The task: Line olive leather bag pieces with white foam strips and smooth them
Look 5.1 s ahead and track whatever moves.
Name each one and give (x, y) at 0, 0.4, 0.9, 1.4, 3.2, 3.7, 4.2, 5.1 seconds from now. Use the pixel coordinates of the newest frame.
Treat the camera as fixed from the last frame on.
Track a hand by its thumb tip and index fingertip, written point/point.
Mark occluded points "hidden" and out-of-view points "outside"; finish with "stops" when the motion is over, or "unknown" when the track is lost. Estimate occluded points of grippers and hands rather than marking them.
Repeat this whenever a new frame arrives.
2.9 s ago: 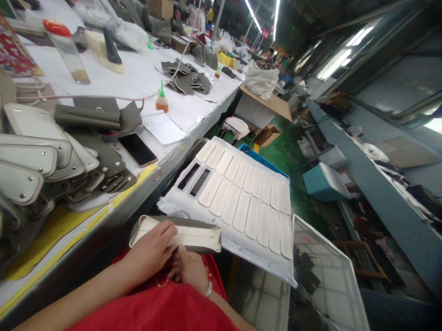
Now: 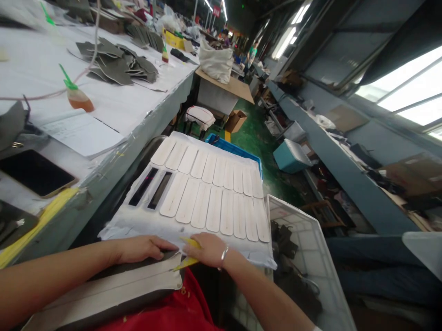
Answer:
olive leather bag piece with white foam lining: (110, 292) (115, 284) (118, 274) (119, 281) (116, 306) (123, 310) (108, 303) (109, 289)
yellow plastic scraper with curved notch: (189, 257) (207, 260) (189, 255) (188, 255) (195, 253) (212, 322) (194, 302) (186, 289)
left hand: (163, 257)/(183, 251) (179, 240)/(185, 254) (174, 221)/(186, 254) (173, 234)/(173, 252) (166, 251)/(162, 256) (180, 265)/(179, 257) (153, 297)/(177, 251) (162, 285)/(176, 245)
right hand: (186, 248)/(191, 241) (207, 271)/(202, 276) (180, 239)/(187, 242) (168, 236)/(178, 242) (185, 232)/(188, 235) (205, 304)/(194, 305) (187, 311)/(182, 280) (181, 292)/(168, 277)

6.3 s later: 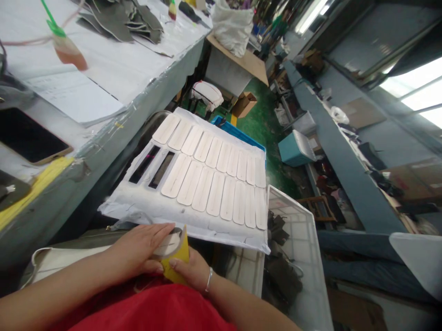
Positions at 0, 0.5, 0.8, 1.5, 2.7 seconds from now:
olive leather bag piece with white foam lining: (105, 257) (104, 270) (105, 268) (112, 273) (123, 272)
yellow plastic scraper with curved notch: (178, 264) (220, 258) (197, 263) (190, 266) (188, 263)
left hand: (157, 264)/(173, 228) (156, 274)/(171, 234) (158, 277)/(172, 232) (161, 266)/(171, 229) (193, 231)/(182, 248)
right hand: (170, 264)/(164, 256) (214, 244)/(215, 244) (197, 252)/(199, 252) (191, 254)/(193, 252) (193, 243)/(192, 249)

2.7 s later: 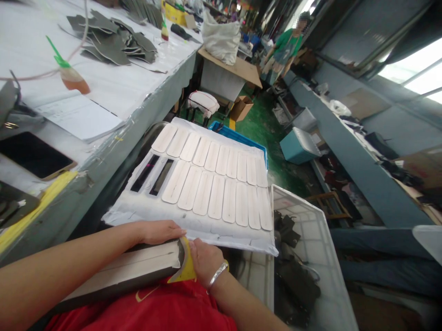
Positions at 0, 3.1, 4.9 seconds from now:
olive leather bag piece with white foam lining: (121, 274) (137, 283) (123, 274)
yellow plastic scraper with curved notch: (188, 265) (205, 310) (199, 217)
left hand: (190, 231)/(181, 249) (192, 259)/(192, 253) (181, 242)/(181, 249)
right hand: (191, 244)/(192, 251) (184, 265)/(174, 258) (209, 197)/(192, 207)

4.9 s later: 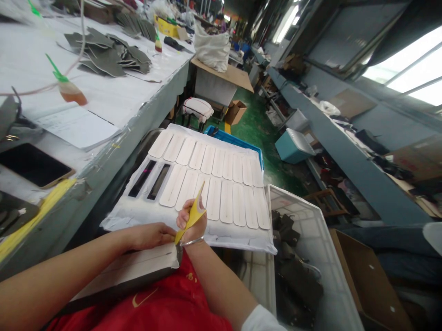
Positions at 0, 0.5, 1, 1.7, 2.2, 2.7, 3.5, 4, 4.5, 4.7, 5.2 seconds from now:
olive leather bag piece with white foam lining: (121, 274) (130, 275) (139, 276) (114, 279) (113, 278) (102, 280) (100, 275) (108, 275) (112, 271) (109, 271) (112, 274)
yellow plastic scraper with curved notch: (193, 215) (207, 225) (221, 235) (202, 290) (205, 283) (197, 287) (192, 285) (201, 275) (176, 280) (173, 280) (170, 290)

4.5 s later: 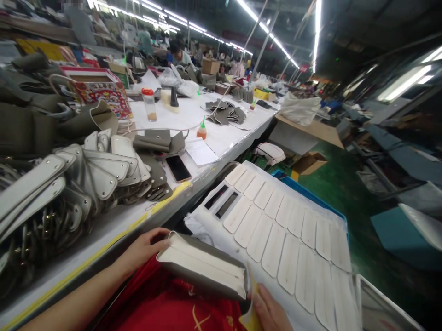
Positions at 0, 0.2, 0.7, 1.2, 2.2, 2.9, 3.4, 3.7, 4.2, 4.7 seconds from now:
yellow plastic scraper with curved notch: (251, 314) (248, 311) (245, 319) (252, 328) (186, 229) (183, 226) (186, 226) (190, 233) (202, 246) (203, 305)
left hand: (170, 240)/(171, 234) (176, 236)/(176, 234) (176, 238)/(183, 234) (171, 237)/(181, 232) (159, 227)/(178, 235) (164, 235)/(174, 233) (162, 245)/(166, 245) (170, 249)/(173, 236) (172, 226)/(184, 229) (168, 240)/(176, 230)
right hand: (254, 291)/(249, 302) (246, 291)/(246, 301) (241, 308)/(237, 307) (250, 299)/(247, 312) (173, 221)/(182, 223) (165, 227)/(175, 224) (169, 228)/(178, 226) (173, 229)/(179, 230) (186, 233)/(194, 236) (202, 288)/(201, 289)

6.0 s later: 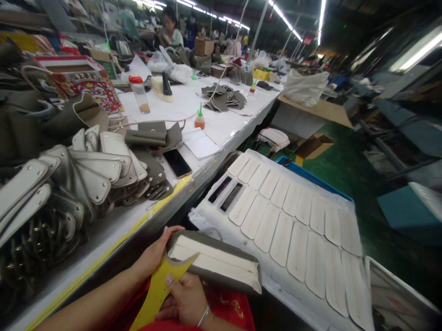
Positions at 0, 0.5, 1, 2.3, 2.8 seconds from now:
yellow plastic scraper with curved notch: (159, 289) (175, 271) (173, 281) (299, 327) (294, 320)
left hand: (169, 226)/(182, 230) (189, 241)/(187, 232) (199, 237)/(199, 229) (219, 265)/(222, 247) (249, 304)/(263, 300)
right hand: (168, 274)/(159, 280) (159, 277)/(152, 278) (174, 272)/(164, 278) (299, 316)/(291, 312) (296, 311)/(287, 308)

